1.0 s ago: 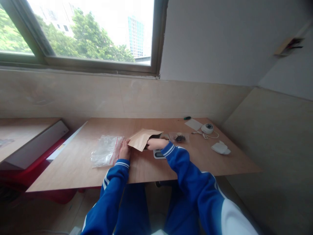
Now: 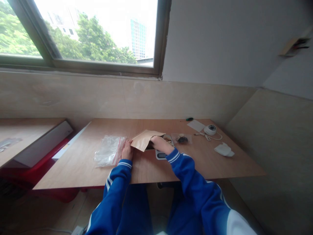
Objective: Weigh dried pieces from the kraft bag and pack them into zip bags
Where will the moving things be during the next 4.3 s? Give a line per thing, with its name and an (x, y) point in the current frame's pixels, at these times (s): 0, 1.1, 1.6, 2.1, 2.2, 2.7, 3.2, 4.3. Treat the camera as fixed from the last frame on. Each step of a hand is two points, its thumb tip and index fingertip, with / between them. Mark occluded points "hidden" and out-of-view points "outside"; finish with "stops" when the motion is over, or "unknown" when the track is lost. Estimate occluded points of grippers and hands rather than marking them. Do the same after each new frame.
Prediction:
kraft paper bag with red label: (145, 140) (138, 131) stops
tan dried piece: hidden hidden (161, 145) (161, 145) (161, 145) (161, 145) (161, 146) (187, 156)

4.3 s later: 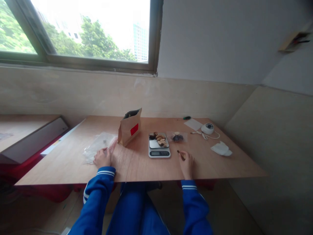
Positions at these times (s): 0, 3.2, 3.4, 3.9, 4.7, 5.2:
kraft paper bag with red label: (130, 128) (137, 138) (136, 137) (130, 127) (125, 125) (125, 125)
pale cream dried slice: hidden hidden (142, 133) (153, 138) stops
left hand: (108, 150)/(107, 149) (126, 141)/(127, 137) (127, 142)/(127, 137) (125, 140)/(124, 138) (122, 139)/(118, 138) (122, 140)/(118, 138)

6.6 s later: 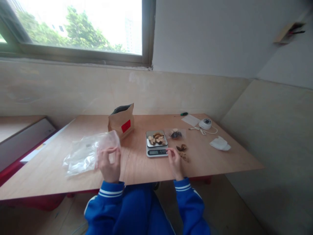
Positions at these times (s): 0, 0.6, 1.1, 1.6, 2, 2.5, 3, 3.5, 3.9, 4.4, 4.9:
clear zip bag: (110, 144) (132, 155) (131, 165) (140, 157) (135, 145) stops
pale cream dried slice: (151, 139) (151, 139) (151, 139) (151, 139) (151, 139) (151, 139) (151, 139) (150, 139) (137, 141) hidden hidden
bunch of brown dried slices: hidden hidden hidden (156, 136) (156, 136) (156, 136) (156, 136) (156, 136) (156, 136) (157, 137) (138, 134)
left hand: (116, 150)/(114, 151) (137, 164)/(137, 163) (138, 170)/(138, 170) (125, 158)/(124, 159) (132, 149)/(132, 151) (132, 148)/(133, 150) stops
right hand: (167, 152)/(165, 151) (140, 163)/(140, 163) (143, 166)/(142, 167) (154, 159)/(155, 162) (162, 143)/(165, 140) (161, 139)/(162, 134) (152, 142)/(149, 138) (151, 144)/(153, 139) (142, 143)/(142, 134) (156, 139)/(159, 134) (141, 141)/(139, 133)

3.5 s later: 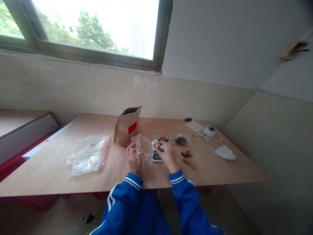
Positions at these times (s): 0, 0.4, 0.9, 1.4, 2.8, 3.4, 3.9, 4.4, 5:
clear zip bag: (142, 148) (142, 148) (143, 147) (142, 147) (149, 145) (153, 156) (156, 161) (158, 161) (160, 160)
pale cream dried slice: (156, 142) (146, 143) hidden hidden (148, 146) (149, 155) (154, 159) (157, 159) (160, 158)
bunch of brown dried slices: (164, 140) (164, 140) (163, 140) (147, 136) hidden hidden hidden hidden hidden
left hand: (137, 150)/(138, 152) (138, 149)/(138, 151) (138, 149)/(138, 151) (138, 148)/(138, 150) (134, 147)/(135, 145) (140, 148)/(141, 151) (144, 149)/(145, 151) (147, 149)/(145, 150) (148, 150)/(147, 151)
right hand: (157, 147)/(159, 143) (150, 145)/(151, 137) (161, 143)/(164, 138) (149, 144)/(148, 135) (158, 143)/(156, 142) (167, 150)/(166, 148) (170, 155)/(168, 155) (174, 155)/(171, 155) (175, 153)/(173, 153)

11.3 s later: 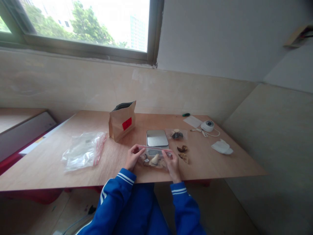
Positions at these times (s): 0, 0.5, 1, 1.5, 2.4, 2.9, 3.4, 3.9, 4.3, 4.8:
clear zip bag: (154, 158) (153, 158) (154, 159) (154, 160) (153, 161) (154, 161) (153, 162) (153, 162) (153, 162) (161, 160)
pale cream dried slice: (155, 160) (153, 160) (154, 161) (154, 162) (153, 163) (154, 163) (154, 164) (154, 164) (153, 164) (162, 163)
left hand: (145, 149)/(144, 149) (145, 149)/(145, 148) (147, 151)/(147, 150) (147, 151)/(147, 151) (149, 154)/(147, 155) (150, 154)/(150, 152) (152, 155)/(152, 154) (151, 155)/(152, 154) (151, 155)/(151, 154) (144, 149)/(147, 152)
right hand: (163, 152)/(163, 151) (162, 153)/(162, 152) (160, 153)/(159, 153) (160, 153)/(159, 154) (157, 154)/(156, 153) (159, 154)/(158, 155) (157, 155)/(155, 156) (156, 156)/(155, 156) (155, 156)/(154, 157) (169, 154)/(167, 153)

